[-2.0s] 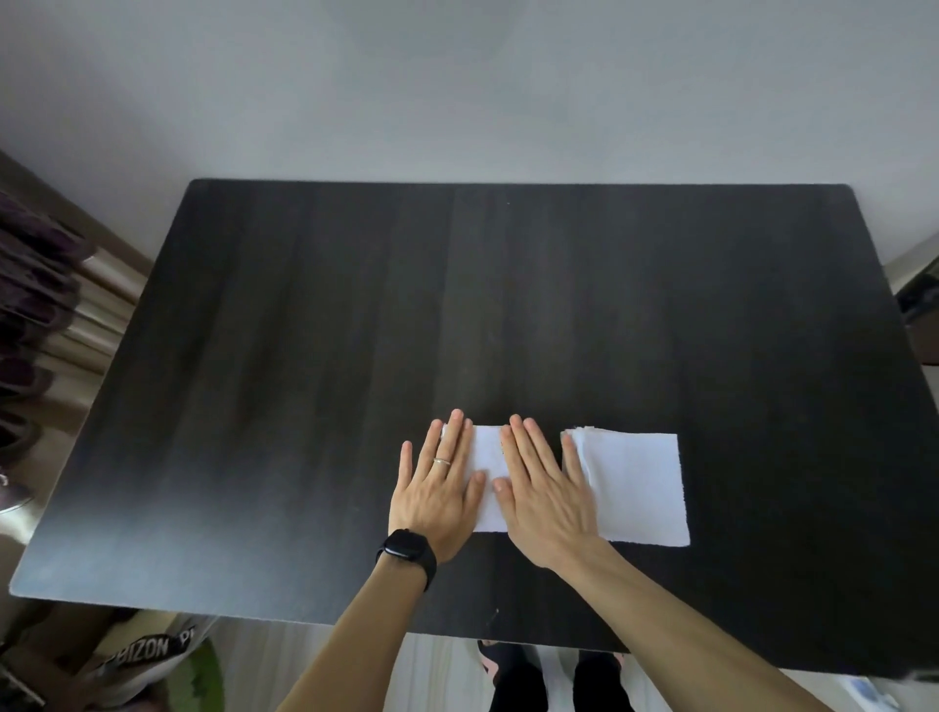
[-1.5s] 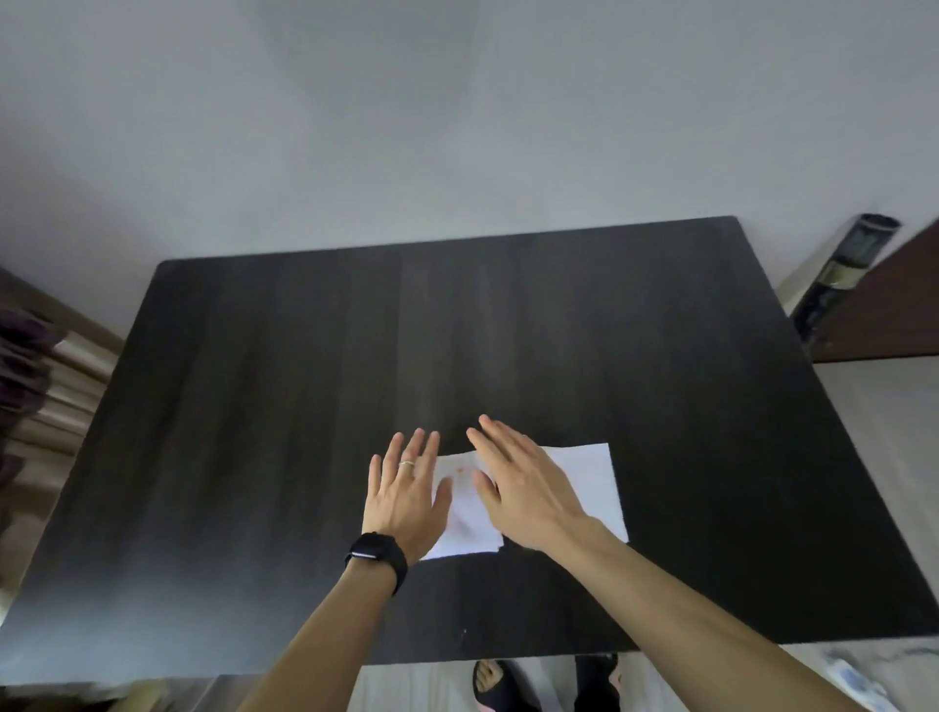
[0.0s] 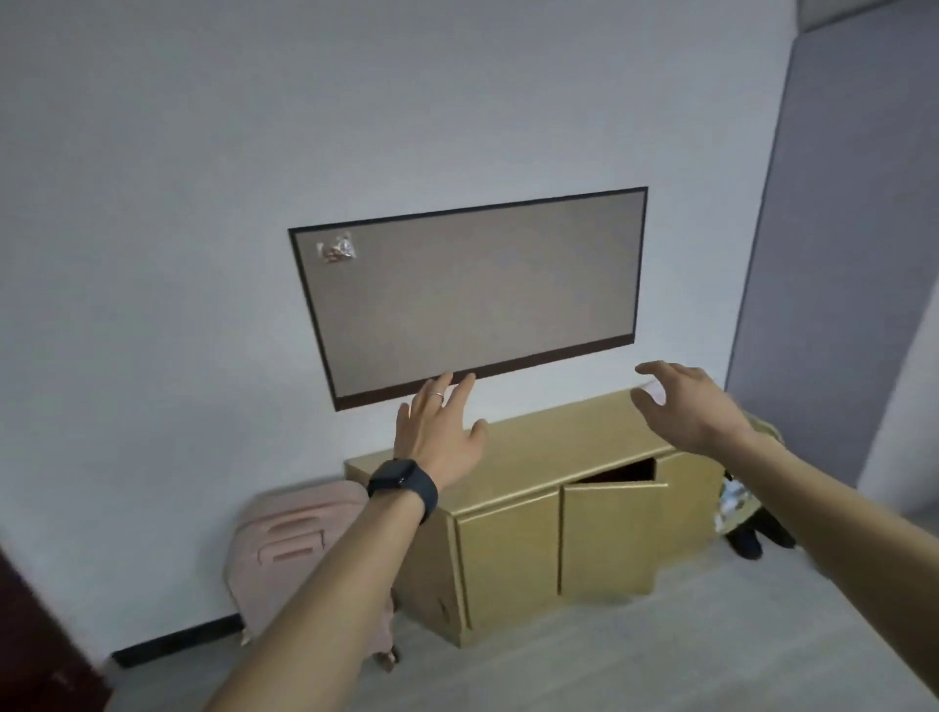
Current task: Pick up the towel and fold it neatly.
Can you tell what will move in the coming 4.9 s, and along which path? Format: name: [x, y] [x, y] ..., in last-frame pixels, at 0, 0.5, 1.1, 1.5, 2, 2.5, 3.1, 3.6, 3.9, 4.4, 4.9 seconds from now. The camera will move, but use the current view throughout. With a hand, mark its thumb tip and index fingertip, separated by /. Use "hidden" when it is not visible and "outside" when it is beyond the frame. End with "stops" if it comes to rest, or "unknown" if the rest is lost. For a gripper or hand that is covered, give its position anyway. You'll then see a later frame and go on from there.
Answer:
plain white towel: [653, 391] [653, 391] [653, 391] [653, 391] [653, 391] [662, 382] [640, 384] [600, 382] [592, 379] [605, 439] [600, 448]
left hand: [482, 415]/[470, 371] [563, 344]/[559, 321] [631, 364]/[625, 351] [636, 395]/[630, 386] [638, 411]/[630, 404] [651, 391]/[646, 384] [619, 367]/[615, 372] [574, 353]/[569, 362] [569, 371]/[565, 377] [588, 438]/[587, 446] [564, 429]/[563, 431]
right hand: [639, 388]/[642, 365] [682, 341]/[690, 331] [699, 361]/[702, 356] [681, 389]/[683, 385] [663, 400]/[665, 396] [657, 382]/[656, 384] [659, 342]/[655, 347] [636, 352]/[631, 351] [630, 365]/[626, 364] [647, 430]/[645, 435] [621, 418]/[619, 421]

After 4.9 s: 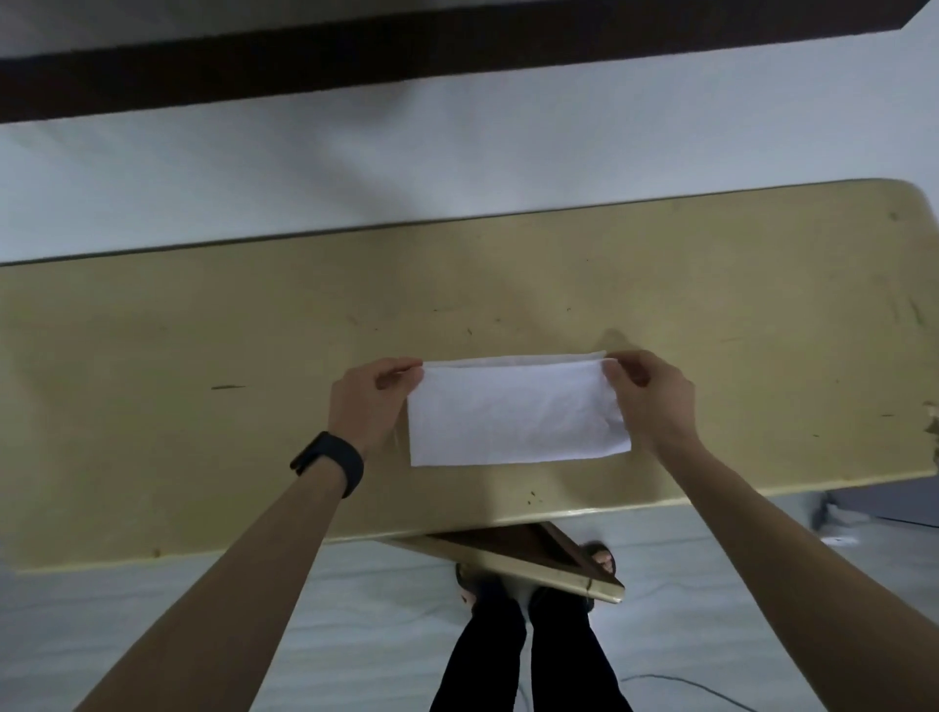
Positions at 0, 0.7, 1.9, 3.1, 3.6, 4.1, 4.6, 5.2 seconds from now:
plain white towel: [516, 411] [514, 406] [510, 415] [512, 367] [512, 367] [496, 375] [505, 372] [525, 422]
left hand: [418, 368]/[419, 361] [429, 364]/[429, 357] [426, 361]/[421, 363] [422, 431]/[423, 427] [493, 362]/[474, 316] [434, 386]/[437, 361] [481, 487]/[473, 466] [485, 521]/[489, 522]
right hand: [616, 362]/[608, 357] [590, 363]/[586, 348] [597, 372]/[596, 365] [615, 424]/[602, 406] [545, 347]/[568, 304] [552, 355]/[564, 346] [541, 497]/[540, 456] [603, 509]/[569, 508]

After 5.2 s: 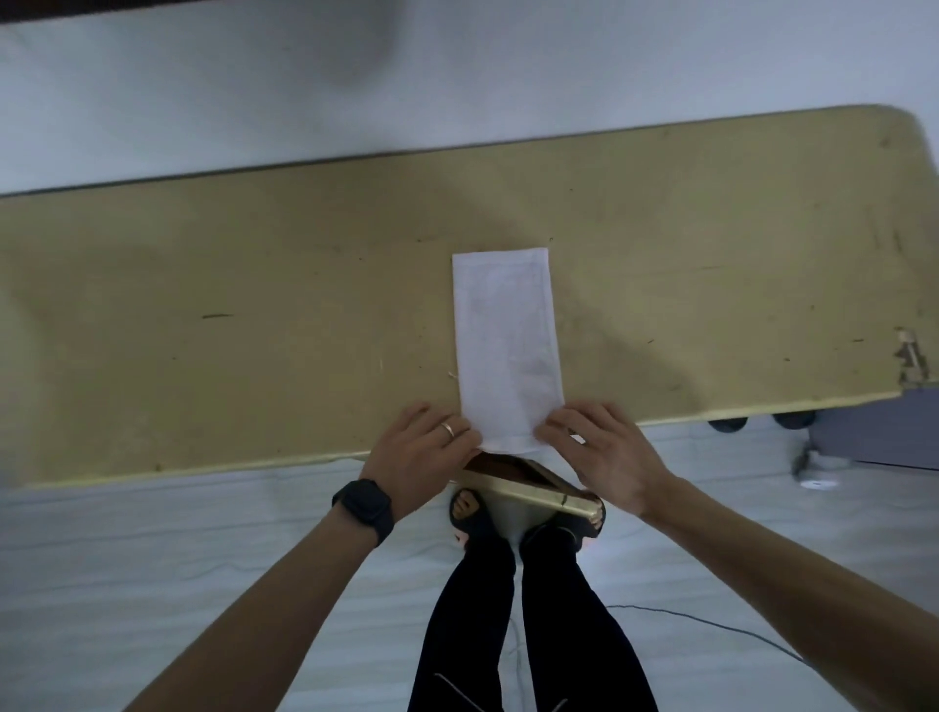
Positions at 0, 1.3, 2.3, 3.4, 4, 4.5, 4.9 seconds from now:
plain white towel: [506, 349] [502, 302] hidden hidden hidden hidden outside
left hand: [464, 437]/[469, 439] [473, 265]/[439, 265] unknown
right hand: [575, 424]/[545, 427] [530, 273]/[566, 263] unknown

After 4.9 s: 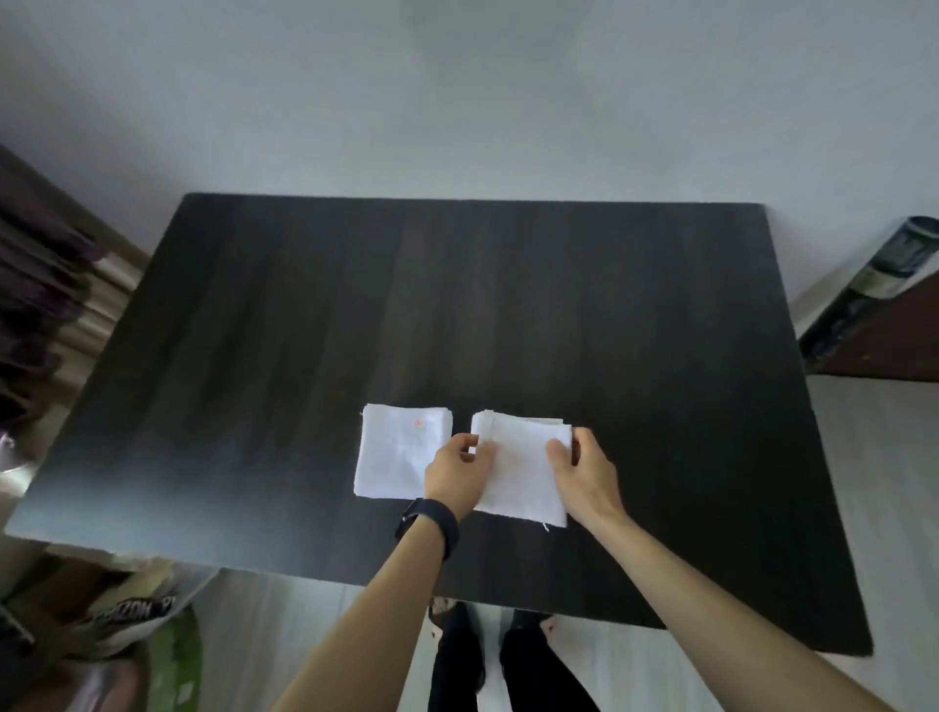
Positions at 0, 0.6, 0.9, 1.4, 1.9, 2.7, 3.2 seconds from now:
plain white towel: [522, 468] [516, 460] [515, 452] [514, 460] [505, 454] [471, 378] [363, 255]
white towel stack with orange mark: [401, 451] [401, 451] [401, 451] [401, 451] [420, 448] [394, 380] [304, 260]
plain white towel stack: [525, 420] [520, 439] [517, 449] [511, 465] [504, 459] [469, 384] [366, 261]
left hand: [489, 437]/[485, 440] [490, 439]/[474, 419] [507, 454]/[494, 412] [420, 435]/[393, 398] [398, 434]/[373, 404] [385, 417]/[388, 368] [302, 289]/[298, 253]
right hand: [556, 437]/[561, 436] [545, 431]/[570, 418] [526, 452]/[546, 415] [528, 463]/[572, 429] [513, 453]/[557, 422] [465, 426]/[475, 367] [367, 285]/[371, 242]

